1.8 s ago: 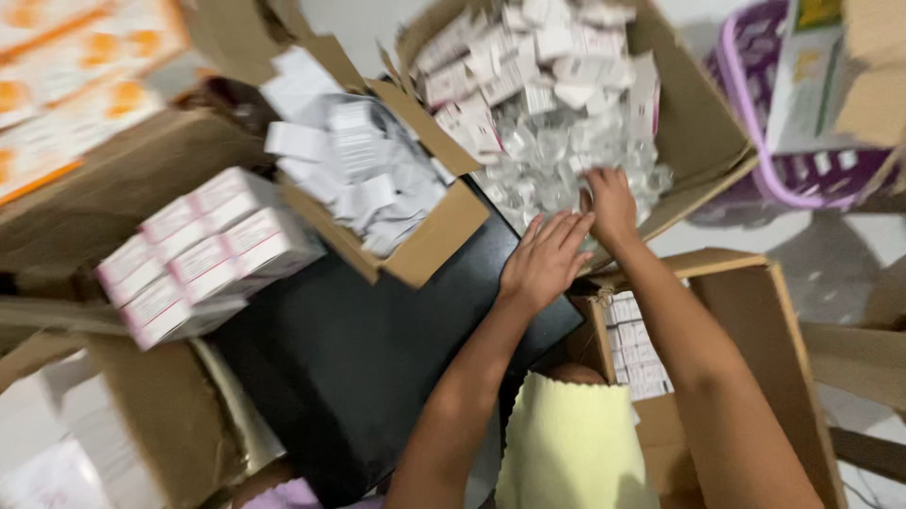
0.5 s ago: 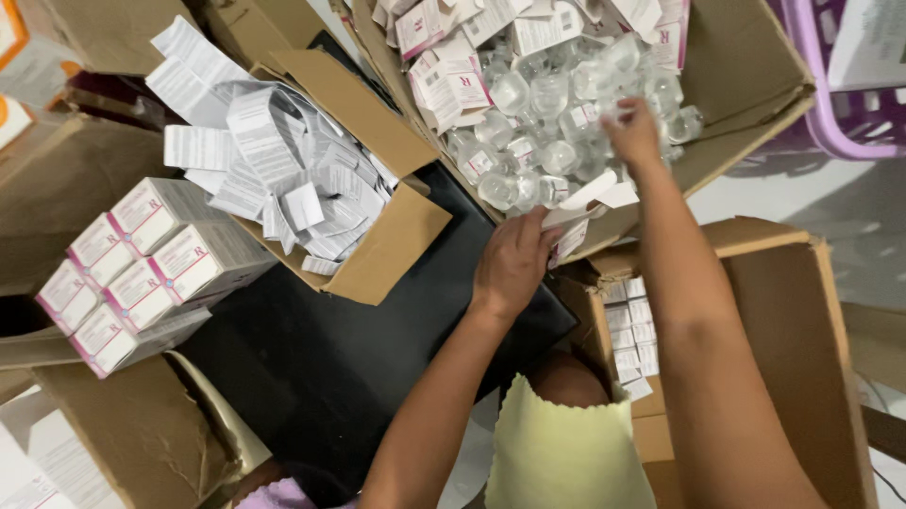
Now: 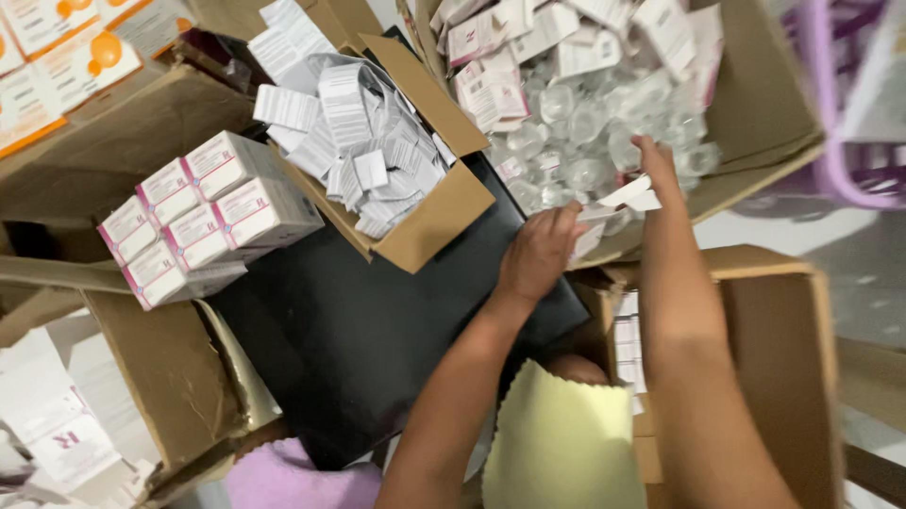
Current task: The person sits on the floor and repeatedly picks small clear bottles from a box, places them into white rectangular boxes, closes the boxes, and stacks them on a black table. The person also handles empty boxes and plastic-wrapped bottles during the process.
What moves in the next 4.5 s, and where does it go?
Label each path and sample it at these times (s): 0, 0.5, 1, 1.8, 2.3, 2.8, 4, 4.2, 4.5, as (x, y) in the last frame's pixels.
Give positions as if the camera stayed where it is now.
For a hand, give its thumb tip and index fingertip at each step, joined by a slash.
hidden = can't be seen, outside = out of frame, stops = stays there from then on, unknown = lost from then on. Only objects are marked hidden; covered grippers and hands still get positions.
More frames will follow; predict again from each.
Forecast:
white and pink product carton: (606, 212) (496, 364) (336, 400) (344, 444) (294, 497) (294, 497) (294, 497) (294, 497) (302, 494)
small clear bottle: (627, 150) (659, 348) (426, 345) (415, 362) (415, 362) (434, 390) (436, 319) (428, 325) (428, 329)
folded paper leaflet: hidden hidden hidden (413, 185) (473, 353) (448, 256) hidden hidden hidden
left hand: (578, 230)/(572, 209) (487, 317)/(456, 303) (314, 355)/(289, 343) (344, 364)/(283, 354) (444, 359)/(396, 322) (468, 393)/(434, 344) (454, 321)/(407, 284) (444, 329)/(398, 289) (354, 355)/(290, 339)
right hand: (633, 141)/(641, 146) (634, 360)/(642, 273) (439, 338)/(433, 287) (440, 176)/(437, 178) (510, 341)/(516, 347) (491, 269)/(498, 272) (456, 323)/(458, 278) (449, 322)/(455, 281) (434, 330)/(451, 283)

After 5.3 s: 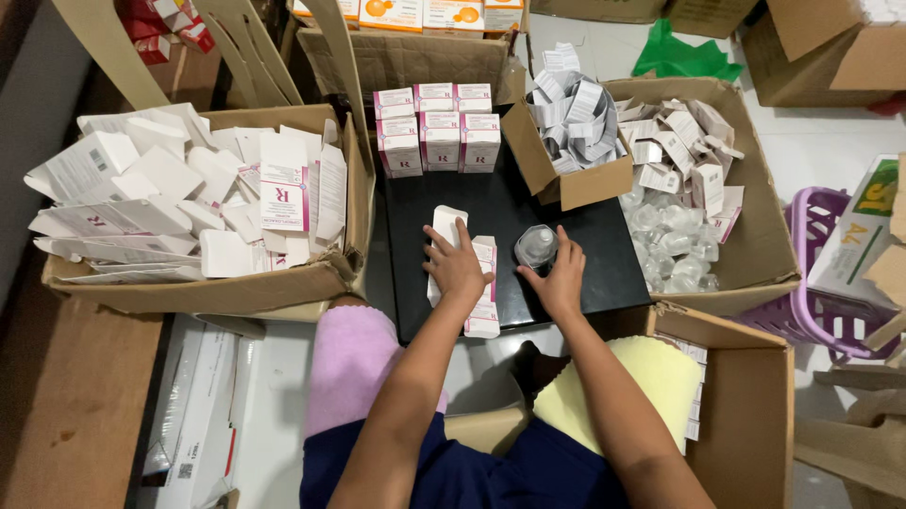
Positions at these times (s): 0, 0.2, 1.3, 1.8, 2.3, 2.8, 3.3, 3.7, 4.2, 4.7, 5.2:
white and pink product carton: (474, 280) (475, 279) (446, 261) (444, 270) (446, 271) (473, 245) (451, 217) (455, 215) (468, 246) (460, 246) (457, 248)
small clear bottle: (537, 246) (540, 246) (535, 235) (535, 235) (535, 235) (535, 235) (538, 239) (539, 237) (475, 231) (454, 244) (452, 247)
left hand: (494, 277)/(455, 216) (489, 279)/(452, 213) (485, 266)/(459, 231) (489, 271)/(453, 225) (484, 272)/(455, 219) (489, 278)/(453, 219) (479, 253)/(447, 237) (478, 254)/(470, 240) (483, 272)/(470, 238) (484, 272)/(452, 212) (482, 276)/(454, 210)
right hand: (521, 270)/(563, 227) (521, 262)/(561, 228) (492, 243)/(488, 234) (492, 248)/(491, 239) (483, 275)/(481, 249) (509, 243)/(493, 240) (525, 266)/(576, 218) (533, 250)/(567, 224) (508, 260)/(490, 207) (498, 269)/(468, 224) (495, 273)/(482, 228)

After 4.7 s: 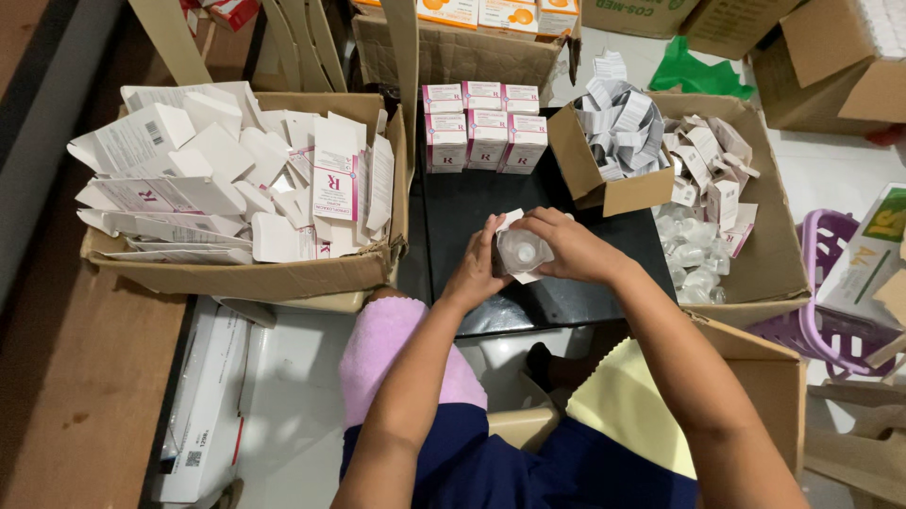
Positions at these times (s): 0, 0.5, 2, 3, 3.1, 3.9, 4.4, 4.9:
right hand: (539, 274)/(514, 228) (536, 278)/(527, 232) (522, 261)/(521, 235) (536, 264)/(514, 251) (531, 261)/(514, 248) (555, 282)/(517, 277) (539, 285)/(518, 276) (558, 285)/(515, 275)

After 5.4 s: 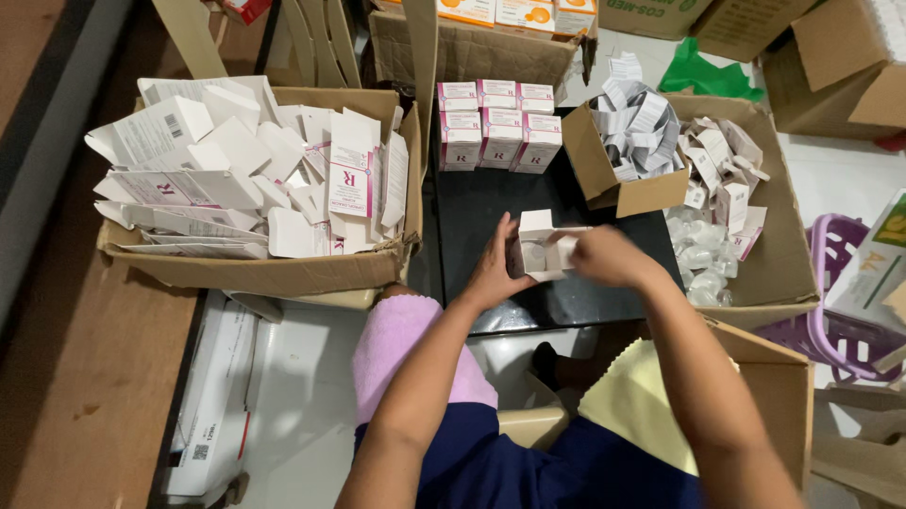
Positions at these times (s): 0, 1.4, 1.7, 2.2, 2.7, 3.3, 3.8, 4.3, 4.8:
white and pink product carton: (539, 250) (531, 252) (517, 225) (464, 173) (458, 168) stops
left hand: (537, 279)/(509, 214) (537, 276)/(514, 233) (520, 253)/(494, 219) (491, 237)/(460, 211) (511, 248)/(501, 223) (683, 259)/(696, 244) (691, 249)/(697, 228) stops
right hand: (581, 260)/(556, 245) (526, 279)/(525, 255) (522, 244)/(519, 227) (473, 183)/(467, 171) (577, 209)/(577, 189) (687, 249)/(690, 241) (684, 222)/(695, 203) (681, 224)/(694, 205) (690, 222)/(704, 207)

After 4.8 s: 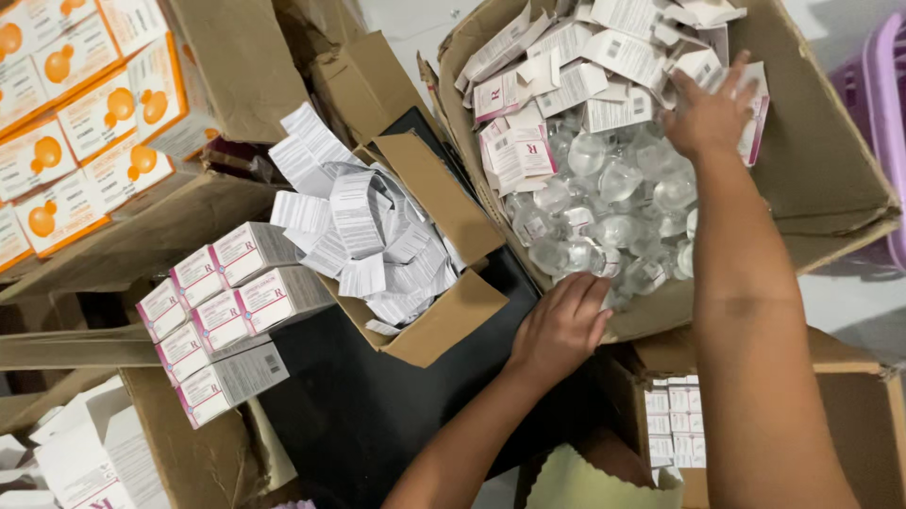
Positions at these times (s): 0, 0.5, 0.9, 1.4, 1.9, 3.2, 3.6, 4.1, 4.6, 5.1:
white and pink product carton: (698, 71) (747, 50) (698, 187) outside outside outside (369, 479) (318, 484) stops
cardboard box of small white packs: (764, 431) (764, 431) (764, 431) (764, 431) (764, 431) (764, 431) (764, 431) (764, 431) (764, 431) outside
left hand: (608, 313)/(606, 278) (603, 306)/(599, 272) (621, 336)/(587, 281) (477, 499)/(384, 500) outside outside (400, 503)/(309, 483) (388, 483)/outside (659, 450)/(663, 423) (671, 381)/(674, 370)
right hand: (669, 116)/(686, 75) (727, 93)/(755, 69) (718, 241)/(731, 229) outside outside (421, 470)/(423, 436) (442, 416)/(427, 395) (464, 429)/(466, 385) (724, 322)/(725, 311) (733, 368)/(724, 355)

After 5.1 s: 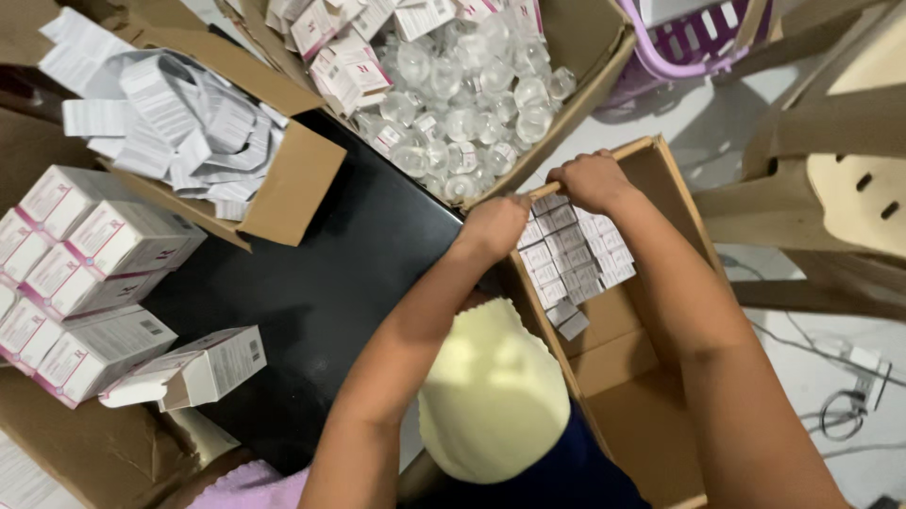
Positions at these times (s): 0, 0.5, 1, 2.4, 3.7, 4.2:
white and pink product carton: (198, 368) (198, 368) (198, 368) (198, 368) (198, 368) (198, 295)
cardboard box of small white packs: (630, 325) (657, 369) (651, 360) (637, 358) stops
cardboard box of bottles and cartons: (446, 71) (446, 71) (446, 71) (480, 77) (492, 71) (492, 71)
small clear bottle: hidden hidden hidden hidden (469, 221) (303, 315)
left hand: (515, 216)/(517, 207) (534, 273)/(531, 269) (534, 206)/(542, 191) (473, 181)/(475, 169) (488, 231)/(460, 178) (263, 295)/(173, 291)
right hand: (561, 192)/(555, 186) (589, 249)/(572, 243) (585, 271)/(572, 247) (553, 231)/(554, 230) (481, 215)/(469, 192) (308, 285)/(299, 262)

